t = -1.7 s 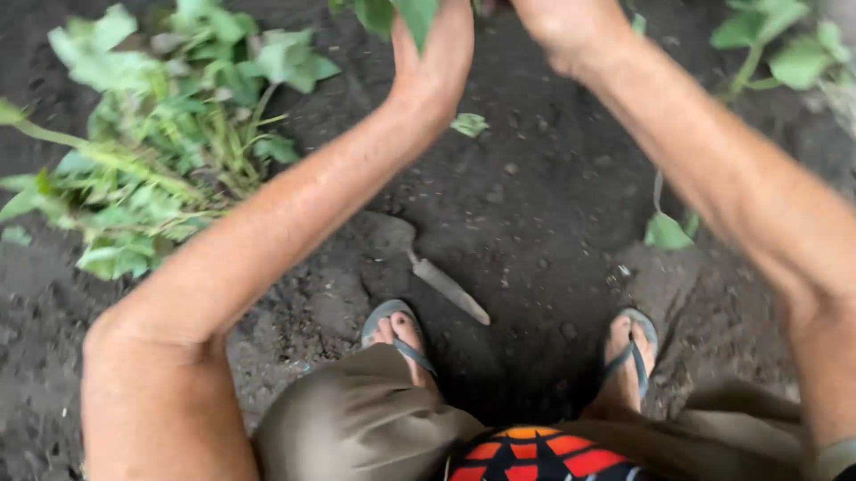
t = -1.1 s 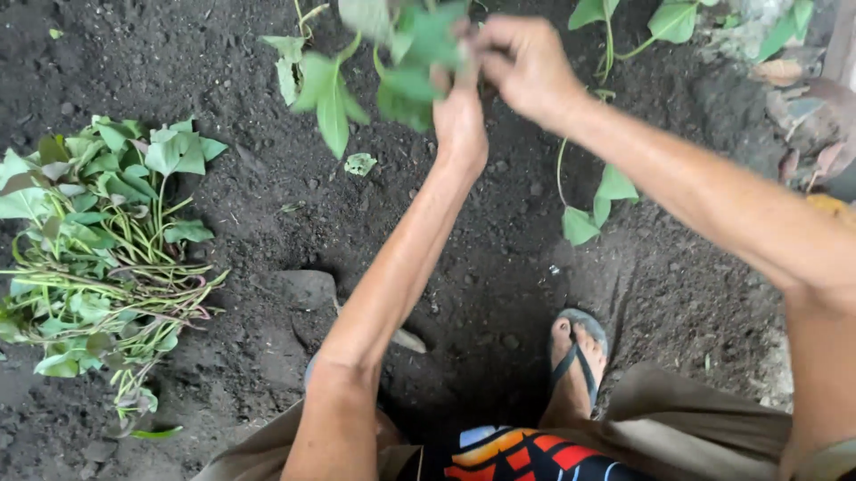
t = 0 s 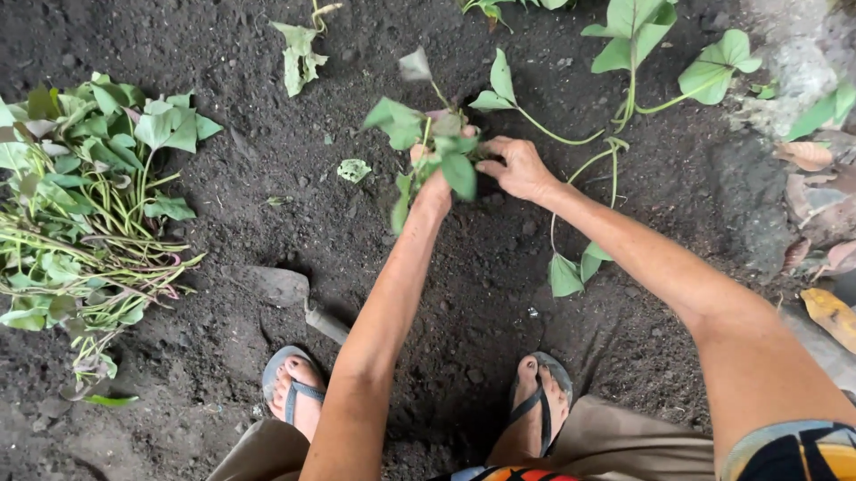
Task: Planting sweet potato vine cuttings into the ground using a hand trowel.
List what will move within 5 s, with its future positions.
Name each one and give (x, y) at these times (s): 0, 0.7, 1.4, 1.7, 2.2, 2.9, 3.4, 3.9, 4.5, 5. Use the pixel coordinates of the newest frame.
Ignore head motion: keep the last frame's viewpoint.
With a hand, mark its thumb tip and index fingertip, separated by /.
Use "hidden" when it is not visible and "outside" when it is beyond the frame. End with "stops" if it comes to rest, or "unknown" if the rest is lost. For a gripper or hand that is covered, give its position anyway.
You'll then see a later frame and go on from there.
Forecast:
leafy sweet potato vine cutting: (431, 138) (448, 149) (458, 143) (451, 142) (454, 132) (459, 127) (462, 135) (460, 135) (474, 132) (474, 132)
left hand: (473, 128)/(460, 119) (460, 135)/(463, 142) (475, 130)/(465, 138) (454, 132)/(458, 139) (458, 130)/(460, 135) (463, 127)/(459, 120) (466, 139)/(462, 138) (463, 135)/(464, 136) (469, 176)/(438, 129) (481, 169)/(463, 131)
right hand: (477, 163)/(473, 155) (474, 155)/(474, 150) (475, 143)/(484, 143) (484, 158)/(474, 131) (509, 81)/(512, 70) (470, 255)/(456, 231) (491, 106)/(483, 92) (481, 160)/(471, 115) (473, 141)/(474, 131) (473, 157)/(470, 111)

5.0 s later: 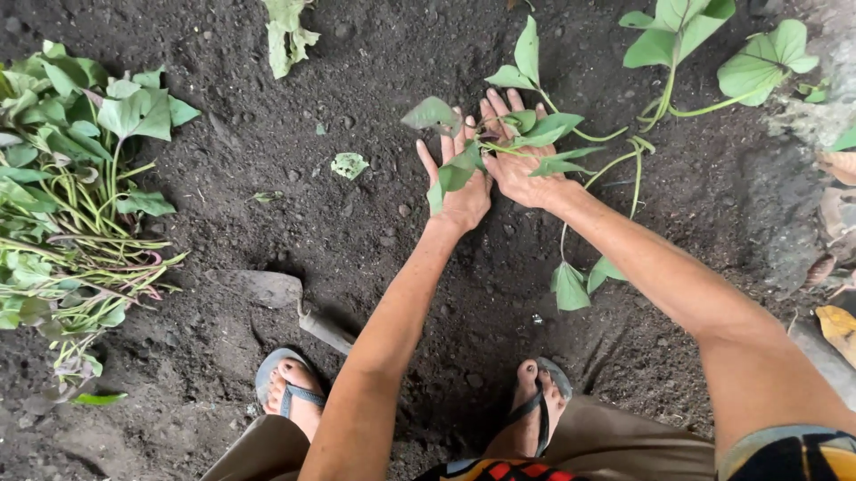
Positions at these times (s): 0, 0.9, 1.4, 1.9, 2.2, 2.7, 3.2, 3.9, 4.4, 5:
left hand: (491, 165)/(473, 122) (493, 190)/(477, 164) (492, 143)/(483, 83) (500, 138)/(477, 78) (503, 136)/(478, 76) (497, 170)/(470, 123) (499, 174)/(479, 130) (538, 242)/(535, 196) (608, 261)/(615, 211) (553, 221)/(545, 179)
right hand: (483, 153)/(483, 100) (500, 162)/(496, 114) (483, 84)/(464, 71) (503, 41)/(478, 19) (590, 28)/outside (499, 188)/(514, 142) (502, 189)/(500, 142) (558, 276)/(560, 224) (638, 209)/(658, 165) (572, 254)/(594, 214)

